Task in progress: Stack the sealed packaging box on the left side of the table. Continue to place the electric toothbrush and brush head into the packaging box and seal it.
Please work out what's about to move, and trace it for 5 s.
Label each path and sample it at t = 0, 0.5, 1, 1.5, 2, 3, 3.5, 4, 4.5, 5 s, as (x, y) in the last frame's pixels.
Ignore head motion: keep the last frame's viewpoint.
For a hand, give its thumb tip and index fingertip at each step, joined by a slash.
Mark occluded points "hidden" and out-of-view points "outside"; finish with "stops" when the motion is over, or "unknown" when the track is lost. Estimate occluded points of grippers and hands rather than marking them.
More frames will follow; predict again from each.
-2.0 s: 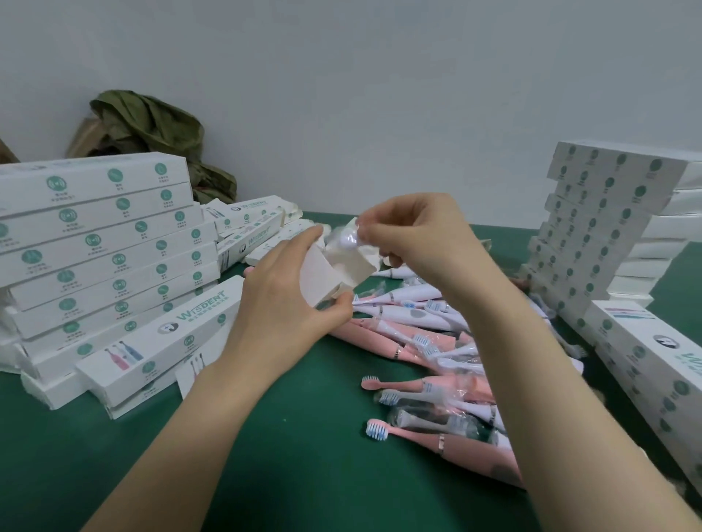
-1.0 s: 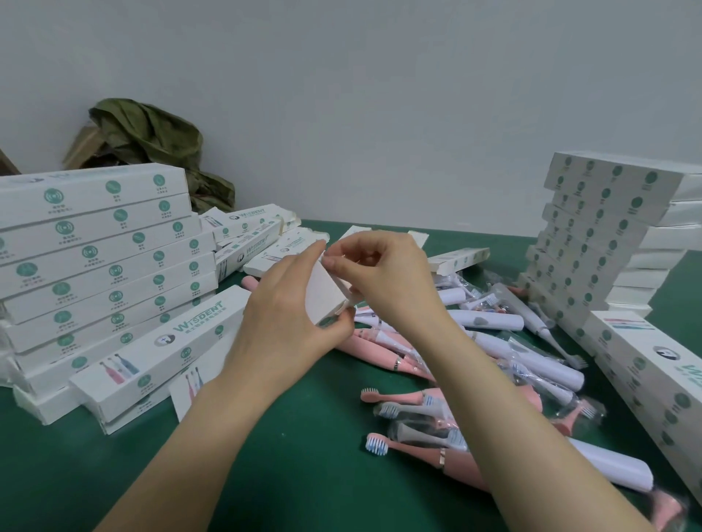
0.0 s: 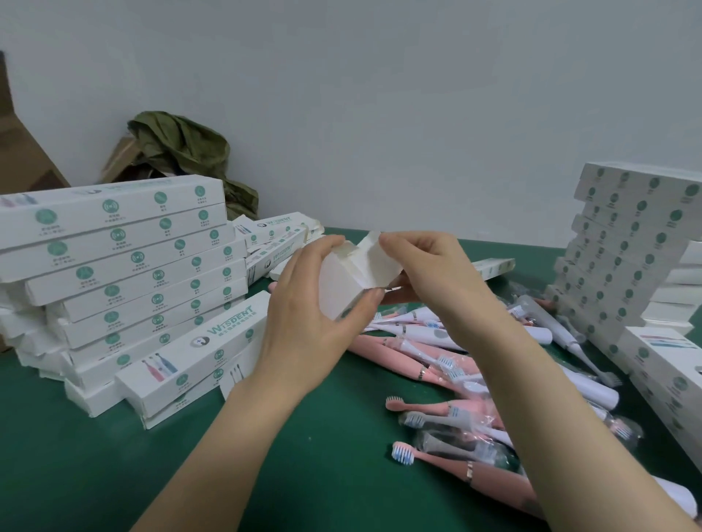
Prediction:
white Wisdent packaging box: (302, 324) (291, 328) (294, 330) (246, 311) (182, 334) stops
white Wisdent packaging box: hidden (383, 256) (383, 256) (383, 256) (383, 256) (400, 254) (404, 238) (428, 232) (366, 238) (396, 210)
left hand: (382, 288)/(348, 235) (385, 310)/(342, 248) (365, 314)/(346, 265) (327, 297)/(305, 240) (260, 319)/(235, 293) (382, 274)/(378, 269) (315, 224)/(332, 220) (299, 253)/(321, 238) (340, 263)/(327, 225) (401, 269)/(391, 197)
right hand: (380, 238)/(362, 264) (358, 245)/(339, 263) (359, 257)/(350, 255) (387, 261)/(367, 275) (365, 328)/(362, 339) (414, 323)/(418, 306) (420, 305)/(423, 297) (452, 233)/(424, 225) (401, 263)/(380, 257) (421, 192)/(392, 186)

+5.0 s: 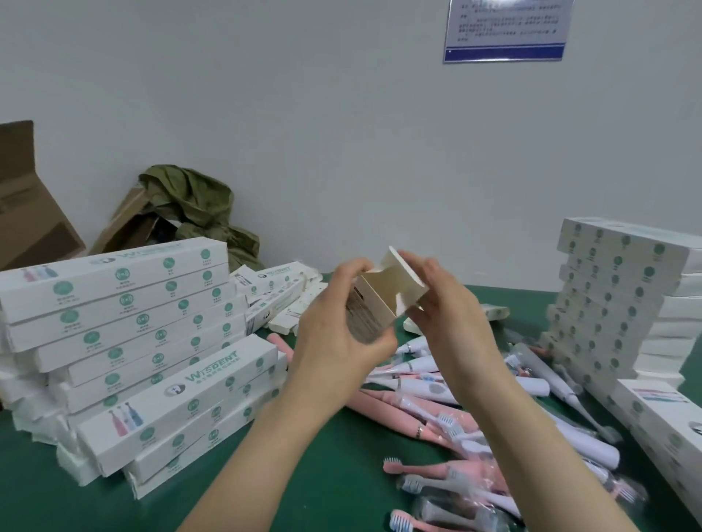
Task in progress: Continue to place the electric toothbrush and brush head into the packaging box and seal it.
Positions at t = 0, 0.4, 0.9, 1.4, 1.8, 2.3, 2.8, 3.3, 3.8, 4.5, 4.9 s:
white Wisdent packaging box: (386, 298) (380, 317) (379, 328) (361, 330) (346, 333) (331, 314) (368, 332) (369, 336) (364, 358) (355, 379) (338, 362)
left hand: (397, 332)/(386, 269) (413, 325)/(387, 273) (412, 342)/(396, 295) (394, 334)/(379, 301) (367, 332)/(365, 299) (272, 266)/(266, 256) (400, 342)/(382, 286) (380, 312)/(408, 319) (393, 333)/(411, 332) (407, 350)/(395, 301) (382, 334)/(368, 289)
right hand: (413, 262)/(387, 255) (388, 275)/(374, 243) (386, 287)/(365, 262) (376, 302)/(359, 267) (347, 316)/(346, 272) (393, 321)/(380, 345) (426, 267)/(427, 288) (419, 271)/(419, 298) (411, 296)/(413, 320) (411, 296)/(413, 316) (430, 276)/(415, 301)

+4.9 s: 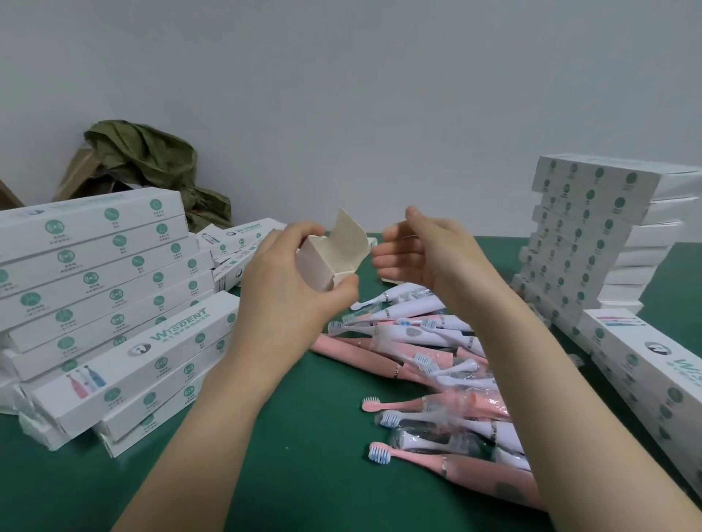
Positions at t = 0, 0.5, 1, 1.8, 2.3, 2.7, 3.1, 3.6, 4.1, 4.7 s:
white Wisdent packaging box: (298, 302) (278, 304) (257, 365) (272, 332) (262, 319) (261, 323) (267, 329) (282, 319) (280, 334) (268, 336)
white electric toothbrush: (404, 310) (402, 309) (413, 215) (342, 238) hidden hidden hidden hidden hidden hidden
plastic-wrapped brush head: hidden hidden hidden hidden hidden hidden (387, 249) (346, 248) (347, 257) hidden
left hand: (349, 275)/(332, 229) (329, 278)/(300, 227) (336, 305)/(305, 276) (348, 283)/(302, 231) (334, 273)/(276, 221) (330, 275)/(276, 223) (339, 283)/(288, 229) (367, 301)/(323, 231) (358, 313)/(317, 251) (347, 297)/(297, 237)
right hand: (399, 213)/(383, 240) (445, 301)/(426, 294) (473, 196)/(491, 179) (381, 202)/(398, 172) (407, 240)/(396, 241) (422, 301)/(415, 302) (373, 243)/(354, 239) (356, 242)/(345, 248) (357, 255)/(356, 246) (374, 364)/(384, 343)

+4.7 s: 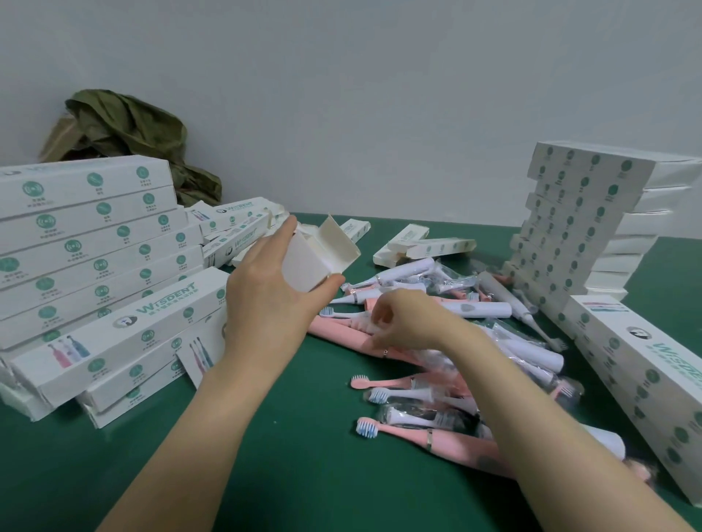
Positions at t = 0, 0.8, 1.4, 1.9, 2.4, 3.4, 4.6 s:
white Wisdent packaging box: (258, 310) (261, 313) (258, 307) (270, 300) (273, 290) (292, 289) (116, 310)
plastic-wrapped brush head: (371, 325) (332, 239) (338, 241) (326, 243) (329, 252) hidden hidden
left hand: (340, 274)/(291, 212) (349, 281)/(308, 223) (345, 275)/(305, 211) (351, 272)/(299, 207) (360, 263)/(298, 196) (354, 276)/(317, 235) (210, 291)/(187, 270)
right hand: (364, 343)/(374, 323) (338, 243)/(330, 245) (354, 232)/(350, 221) (330, 226)/(326, 208) (356, 209)/(357, 187) (351, 225)/(322, 215) (357, 321)/(357, 329)

